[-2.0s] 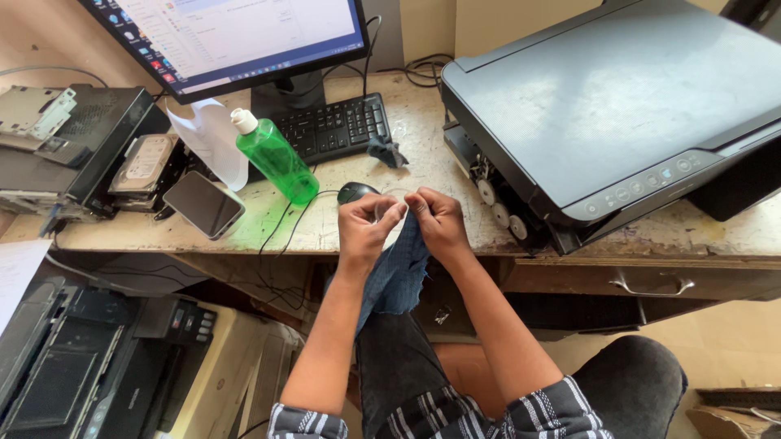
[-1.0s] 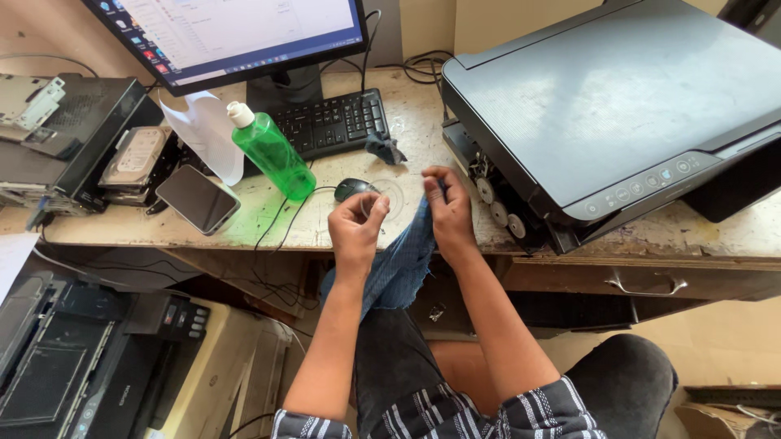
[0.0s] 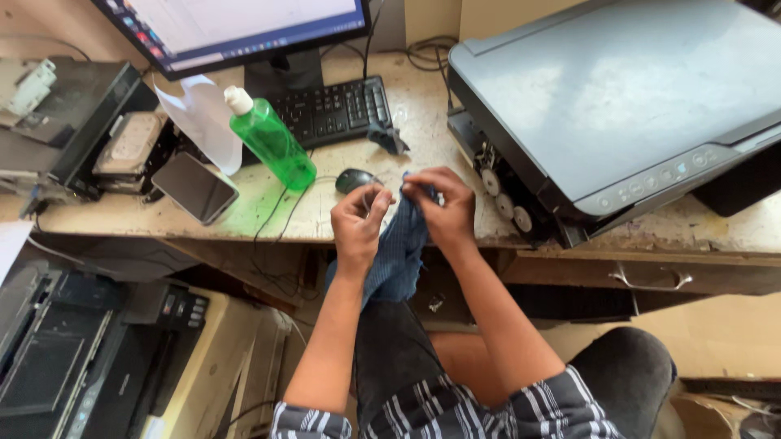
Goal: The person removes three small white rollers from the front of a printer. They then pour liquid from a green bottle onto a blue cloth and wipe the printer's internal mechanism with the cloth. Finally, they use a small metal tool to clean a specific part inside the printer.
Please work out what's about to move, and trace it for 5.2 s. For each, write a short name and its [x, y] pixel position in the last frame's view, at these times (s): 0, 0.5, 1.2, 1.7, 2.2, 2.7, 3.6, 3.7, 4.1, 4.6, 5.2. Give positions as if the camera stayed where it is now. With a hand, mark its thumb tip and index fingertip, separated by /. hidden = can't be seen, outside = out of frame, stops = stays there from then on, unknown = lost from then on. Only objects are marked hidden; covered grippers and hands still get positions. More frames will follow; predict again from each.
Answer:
clear plastic encoder disc: [388, 190] [392, 191] [393, 193] [398, 188] [393, 196] [394, 182] [394, 182] [395, 181] [406, 197] [387, 201] [399, 198]
left hand: [388, 193]/[390, 198] [395, 192]/[393, 195] [398, 196]/[397, 197] [405, 194]/[403, 191] [404, 196]/[400, 200] [401, 183]/[399, 183] [403, 183]/[400, 184] [404, 182]/[401, 185] [417, 198]/[415, 200] [394, 201]/[392, 199] [401, 196]/[401, 195]
right hand: [406, 190]/[408, 180] [409, 182]/[412, 189] [413, 179]/[417, 186] [416, 177]/[419, 186] [412, 185]/[416, 192] [412, 184]/[415, 190] [411, 184]/[415, 190] [412, 183]/[416, 188] [423, 174]/[429, 196] [433, 167]/[432, 177] [418, 183]/[411, 177]

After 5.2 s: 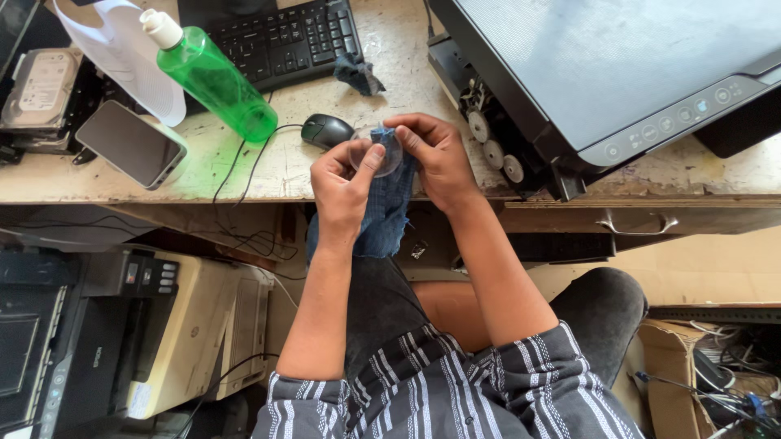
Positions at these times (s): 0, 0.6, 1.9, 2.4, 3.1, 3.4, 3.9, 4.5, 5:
blue checked cloth: [384, 207] [379, 203] [388, 207] [387, 204] [405, 214] [404, 216] [410, 209] [418, 194] [420, 195]
clear plastic encoder disc: [376, 151] [346, 140] [353, 166] [380, 126] [505, 74] stops
left hand: [378, 149]/[378, 148] [347, 139]/[346, 137] [359, 157]/[355, 158] [391, 118]/[383, 107] [486, 85]/outside [467, 118]/outside [442, 142]/[450, 139] [443, 105]/[443, 109] [437, 99]/[431, 106]
right hand: [398, 132]/[388, 125] [406, 136]/[398, 130] [459, 134]/[472, 120] [455, 146]/[462, 134] [464, 163]/[471, 151] [462, 160]/[475, 151] [452, 142]/[460, 129] [462, 123]/[464, 110] [466, 116]/[471, 108]

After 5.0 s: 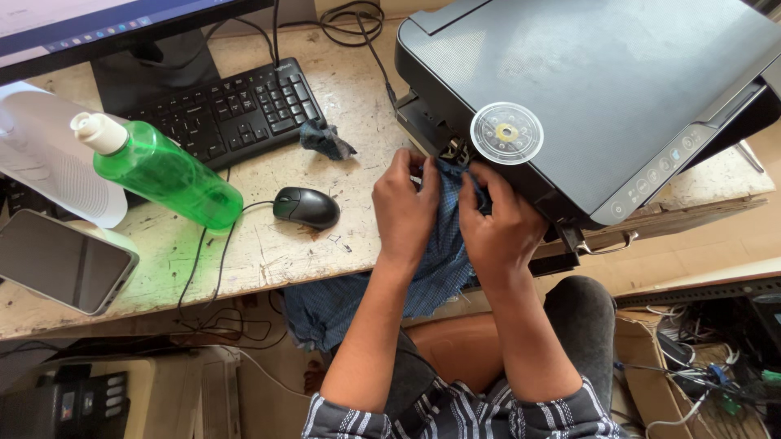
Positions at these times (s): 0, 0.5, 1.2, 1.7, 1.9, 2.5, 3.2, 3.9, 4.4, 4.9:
right hand: [469, 175]/[475, 167] [462, 174]/[473, 168] [460, 174]/[468, 179] [469, 178]/[478, 171] [471, 173]/[479, 169] [474, 176]/[476, 168] [475, 186]/[467, 169] [470, 174]/[464, 175] [454, 200]/[444, 191] [465, 195]/[458, 190]

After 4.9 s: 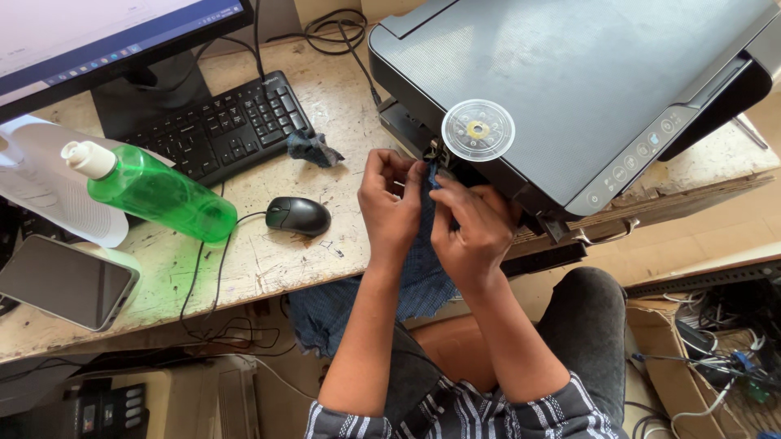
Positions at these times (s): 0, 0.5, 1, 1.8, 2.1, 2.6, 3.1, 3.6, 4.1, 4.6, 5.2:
blue checked cloth: [419, 268] [421, 267] [421, 267] [422, 274] [423, 274] [437, 258] [440, 244] [437, 239] [448, 234] stops
wooden desk drawer: [608, 223] [608, 223] [608, 223] [608, 223] [608, 223] [618, 226] [629, 237] [627, 260] stops
left hand: [420, 162]/[404, 170] [420, 162]/[400, 175] [415, 160]/[398, 178] [425, 166]/[412, 175] [424, 168]/[413, 171] [421, 165]/[408, 170] [421, 162]/[408, 166] [417, 164]/[407, 165] [422, 161]/[419, 138] [427, 160]/[419, 153] [421, 166]/[415, 162]
right hand: [443, 192]/[435, 188] [447, 190]/[440, 192] [451, 199]/[448, 200] [444, 195]/[445, 172] [441, 213]/[442, 201] [542, 262]/[573, 272] [574, 325]/[586, 314] [643, 248]/[630, 238] [628, 274]/[613, 260] [622, 248]/[613, 254] [612, 269]/[597, 264]

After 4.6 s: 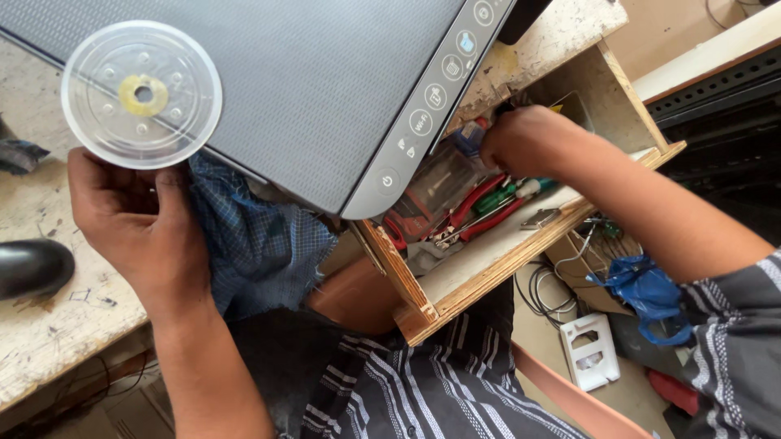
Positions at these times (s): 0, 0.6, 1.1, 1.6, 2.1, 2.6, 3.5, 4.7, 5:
blue checked cloth: [256, 250] [257, 252] [251, 250] [254, 250] [253, 250] [252, 254] [256, 253] [246, 293] [234, 302]
thin metal tool: hidden hidden hidden hidden hidden hidden hidden [329, 307] [198, 244]
left hand: [168, 150]/[140, 146] [172, 158]/[149, 159] [171, 158]/[147, 163] [168, 151]/[146, 155] [168, 161]/[146, 167] [170, 154]/[149, 170] [170, 152]/[149, 165] [168, 163]/[153, 173] [165, 166]/[150, 178]
right hand: [503, 165]/[497, 173] [497, 194]/[481, 191] [513, 196]/[504, 192] [505, 192]/[488, 189] [487, 208]/[482, 208] [499, 204]/[490, 202] [501, 205]/[494, 197] [315, 305]/[308, 292] [230, 274]/[193, 248]

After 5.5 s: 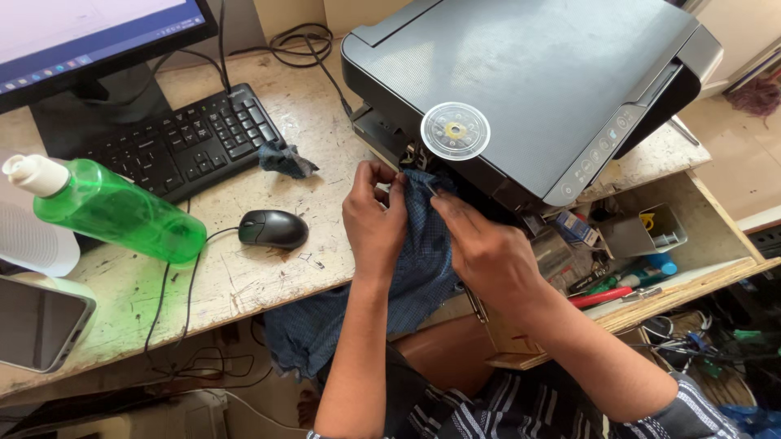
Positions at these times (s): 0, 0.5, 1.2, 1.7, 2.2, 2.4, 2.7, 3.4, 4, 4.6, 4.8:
thin metal tool: [442, 202] [442, 197] [439, 191] [435, 187] [437, 186] [440, 186] [438, 185] [439, 193] [434, 190] stops
left hand: [400, 175]/[392, 179] [404, 176]/[393, 179] [409, 180]/[411, 164] [409, 181]/[410, 164] [410, 181]/[410, 165] [409, 181]/[409, 166] [408, 183]/[406, 167] [404, 174]/[401, 166] [402, 171]/[402, 166] [402, 169]/[398, 174] [402, 170]/[397, 174]
right hand: [457, 225]/[439, 197] [458, 222]/[437, 189] [460, 227]/[434, 188] [455, 213]/[434, 181] [446, 206]/[443, 184] [447, 205]/[445, 182] [445, 196]/[445, 183] [446, 207]/[446, 192] [442, 208]/[439, 189] [443, 205]/[441, 186] [448, 211]/[442, 186]

